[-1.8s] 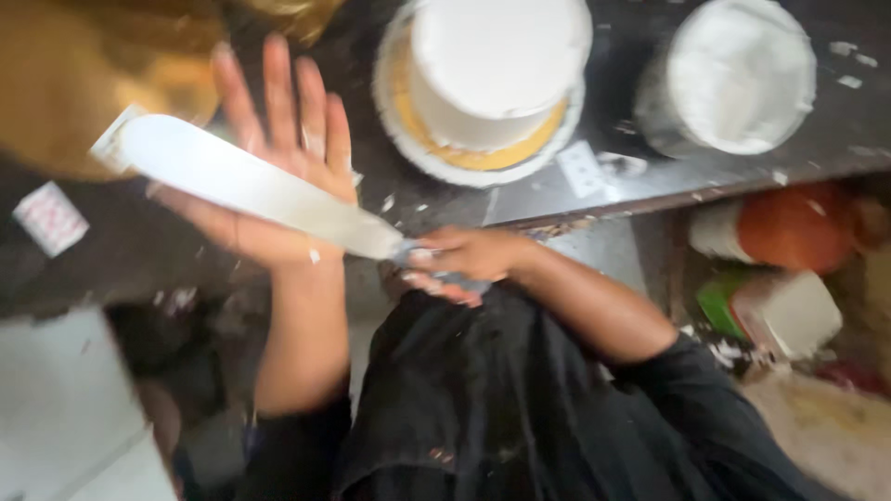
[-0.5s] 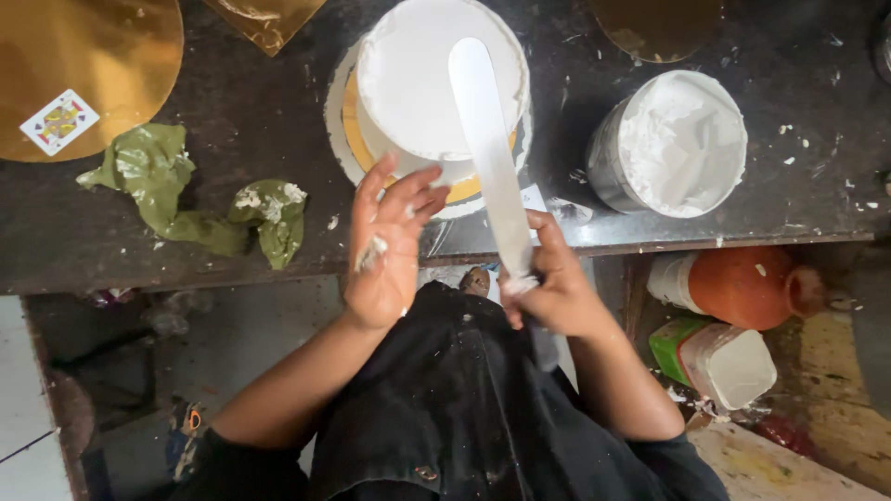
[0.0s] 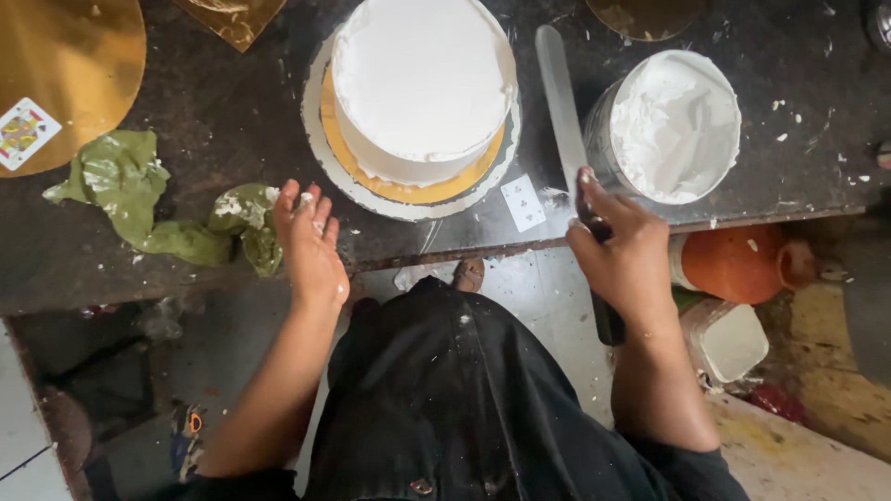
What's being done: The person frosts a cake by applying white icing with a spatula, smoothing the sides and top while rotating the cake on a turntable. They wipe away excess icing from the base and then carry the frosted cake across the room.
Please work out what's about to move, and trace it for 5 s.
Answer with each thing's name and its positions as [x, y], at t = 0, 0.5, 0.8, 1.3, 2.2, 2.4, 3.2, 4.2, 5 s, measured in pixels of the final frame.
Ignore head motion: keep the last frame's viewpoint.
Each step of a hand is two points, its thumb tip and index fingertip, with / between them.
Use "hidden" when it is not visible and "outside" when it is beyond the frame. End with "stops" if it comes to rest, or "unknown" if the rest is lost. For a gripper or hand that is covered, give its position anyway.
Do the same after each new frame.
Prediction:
long metal icing spatula with black handle: [578, 181] [501, 162] [531, 120] [589, 172] [564, 131] [552, 135] [628, 319] [575, 142] [541, 144]
white frosted cake on gold board: [420, 90] [420, 90] [420, 90] [420, 90] [422, 106] [423, 106] [425, 101] [421, 102] [427, 109]
left hand: [307, 202]/[288, 180] [325, 211]/[311, 193] [511, 249]/[512, 215] [513, 256]/[506, 230] [358, 203]/[357, 199] [367, 206]/[367, 203] [565, 325]/[549, 296] [369, 211]/[370, 211] [501, 266]/[507, 253]
right hand: [579, 225]/[587, 173] [515, 211]/[517, 162] [530, 178]/[528, 175] [758, 175]/[754, 156] [562, 170]/[572, 129] [550, 172]/[557, 131] [663, 203]/[656, 191] [578, 214]/[590, 170] [546, 204]/[541, 200]

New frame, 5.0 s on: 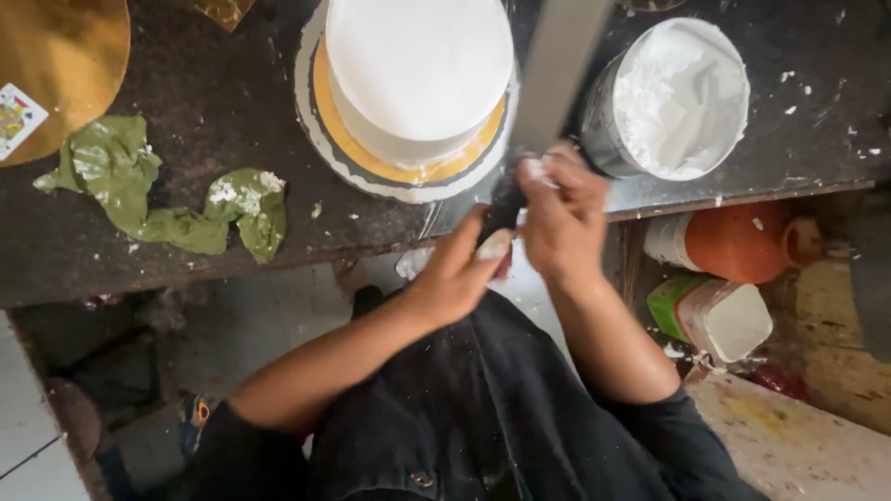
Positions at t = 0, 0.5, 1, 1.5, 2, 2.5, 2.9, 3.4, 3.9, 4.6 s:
long metal icing spatula with black handle: [536, 111] [627, 137] [581, 87] [518, 97] [595, 165] [616, 159] [598, 98] [540, 95] [493, 113] [613, 127]
white frosted cake on gold board: [415, 77] [415, 77] [420, 59] [414, 72] [424, 72] [424, 72] [417, 61] [418, 75] stops
left hand: [496, 242]/[502, 229] [509, 247]/[491, 240] [406, 194]/[410, 197] [371, 184]/[377, 187] [514, 249]/[513, 239] [502, 248]/[480, 244] [429, 212]/[434, 203] [361, 189]/[363, 180] [435, 243]/[440, 225] [514, 241]/[504, 224]
right hand: [542, 176]/[536, 171] [751, 129]/[728, 123] [581, 149]/[593, 113] [525, 145]/[527, 95] [580, 170]/[574, 159] [689, 180]/[689, 140] [585, 169]/[602, 137] [544, 165]/[551, 127] [502, 181]/[495, 171] [622, 178]/[626, 142]

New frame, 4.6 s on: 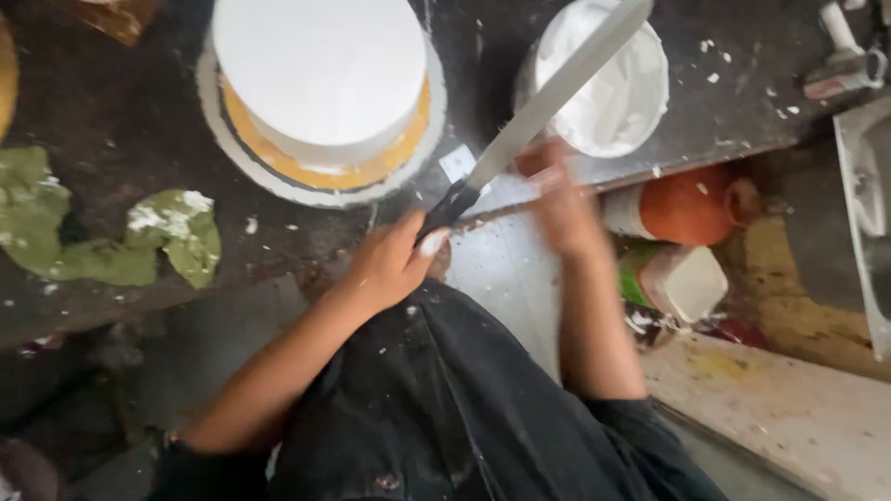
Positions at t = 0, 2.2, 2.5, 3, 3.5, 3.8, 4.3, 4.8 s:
long metal icing spatula with black handle: [526, 125] [497, 111] [473, 112] [416, 111] [372, 118] [532, 291] [206, 190] outside
white frosted cake on gold board: [322, 81] [322, 81] [322, 81] [342, 85] [339, 78] stops
left hand: [446, 245]/[436, 229] [436, 239]/[433, 220] [269, 184]/[220, 165] [290, 197]/[240, 165] [411, 269]/[418, 244] [471, 302]/[460, 281] [271, 283]/[268, 257] [70, 350]/[64, 343]
right hand: [545, 173]/[544, 138] [469, 219]/[499, 156] [487, 193]/[492, 138] [452, 192]/[451, 153] [411, 213]/[396, 197] [605, 180]/[604, 153] [412, 297]/[385, 275] [176, 240]/[176, 227]

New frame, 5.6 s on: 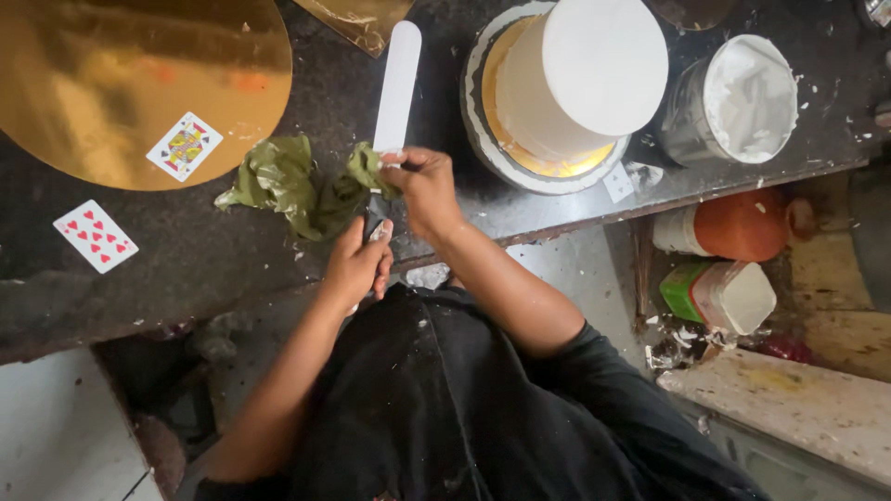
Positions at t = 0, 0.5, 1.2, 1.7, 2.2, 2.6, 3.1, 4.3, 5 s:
long metal icing spatula with black handle: [390, 139] [308, 259] [855, 232] [660, 180] [591, 197] stops
green wiping cloth: [309, 192] [320, 132] [311, 125] [311, 125] [324, 106] [429, 217] [575, 237] [603, 209] [602, 212]
left hand: [391, 229]/[384, 240] [289, 324]/[283, 331] [461, 199]/[457, 156] [470, 80]/[471, 70] [346, 150]/[333, 131] [446, 183]/[455, 160] [468, 97]/[461, 96] [490, 67]/[490, 65] [498, 70]/[494, 69]
right hand: [383, 172]/[381, 161] [386, 34]/[383, 19] [752, 257]/[797, 219] [665, 188]/[679, 162] [621, 202]/[624, 192] [462, 237]/[481, 159] [638, 212]/[635, 202] [638, 147]/[637, 127] [636, 147]/[631, 130]

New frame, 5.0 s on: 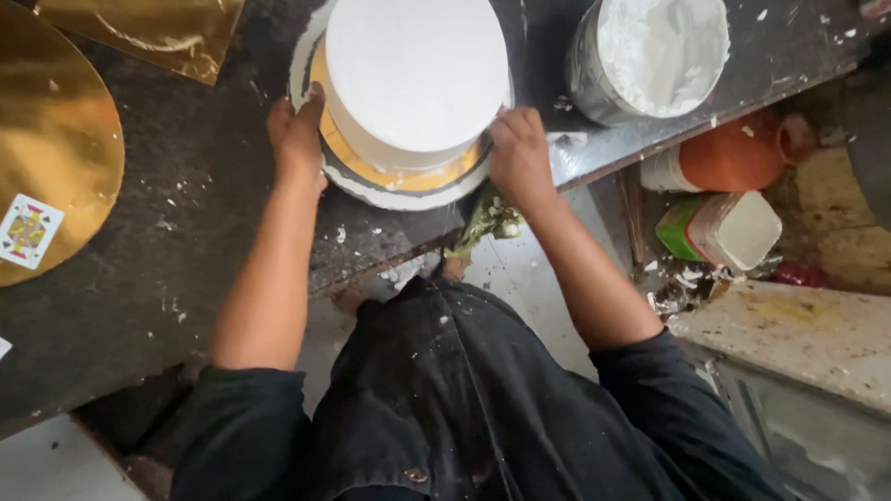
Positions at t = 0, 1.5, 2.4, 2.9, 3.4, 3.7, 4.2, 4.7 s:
green wiping cloth: [487, 220] [497, 218] [504, 206] [355, 247] [217, 292] [180, 318] [194, 239] [194, 239]
left hand: [320, 87]/[323, 83] [300, 151]/[302, 130] [249, 113]/[302, 99] [329, 258]/[205, 259] [129, 272]/[45, 284] [76, 372]/outside [238, 206]/[253, 176] [265, 110]/[293, 99]
right hand: [503, 144]/[491, 127] [515, 156]/[502, 149] [509, 137]/[496, 126] [361, 260]/[328, 250] [111, 265]/[134, 264] [79, 282]/[119, 275] [418, 278]/[423, 241] [567, 97]/[524, 107]

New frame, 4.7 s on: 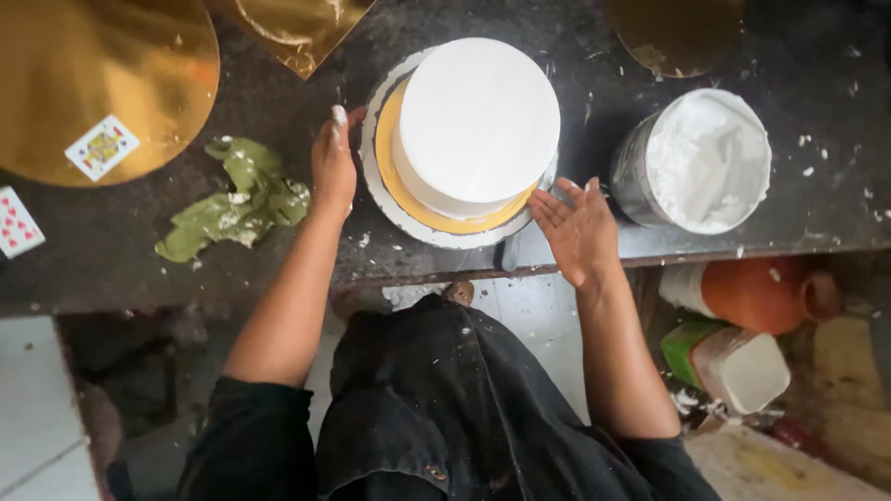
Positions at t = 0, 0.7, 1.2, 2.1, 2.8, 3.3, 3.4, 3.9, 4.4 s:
white frosted cake on gold board: [473, 132] [415, 93] [387, 94] [483, 255] outside outside outside outside outside
left hand: [336, 111]/[363, 111] [302, 87]/[343, 85] [280, 90]/[319, 78] [405, 162]/[436, 175] outside outside outside outside outside
right hand: [599, 182]/[559, 179] [543, 124]/[498, 148] [501, 114]/[461, 135] [546, 313]/[518, 279] outside outside outside outside outside

